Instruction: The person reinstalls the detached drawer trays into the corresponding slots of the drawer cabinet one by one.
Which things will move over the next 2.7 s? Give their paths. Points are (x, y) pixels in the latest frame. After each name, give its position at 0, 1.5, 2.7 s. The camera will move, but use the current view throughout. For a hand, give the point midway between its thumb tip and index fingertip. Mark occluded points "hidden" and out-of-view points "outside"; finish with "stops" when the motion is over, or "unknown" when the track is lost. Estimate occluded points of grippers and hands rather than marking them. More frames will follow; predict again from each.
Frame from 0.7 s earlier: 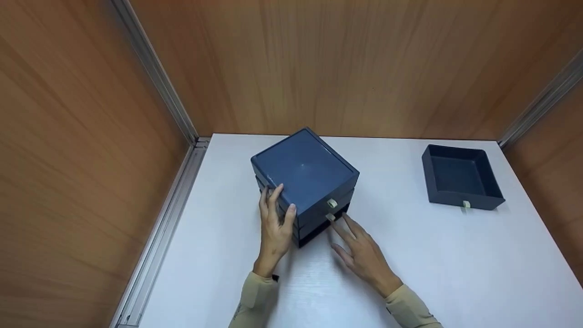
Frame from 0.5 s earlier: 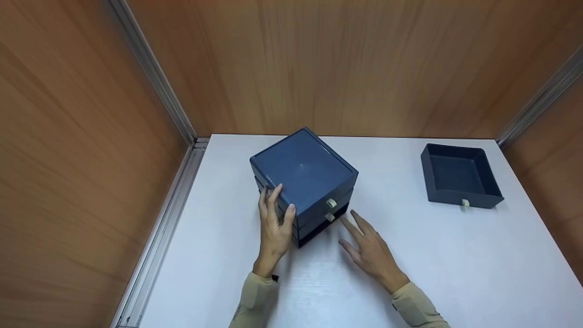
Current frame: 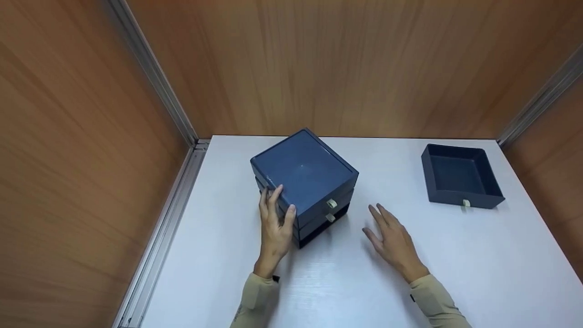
right hand: (364, 218) (451, 197) (458, 197)

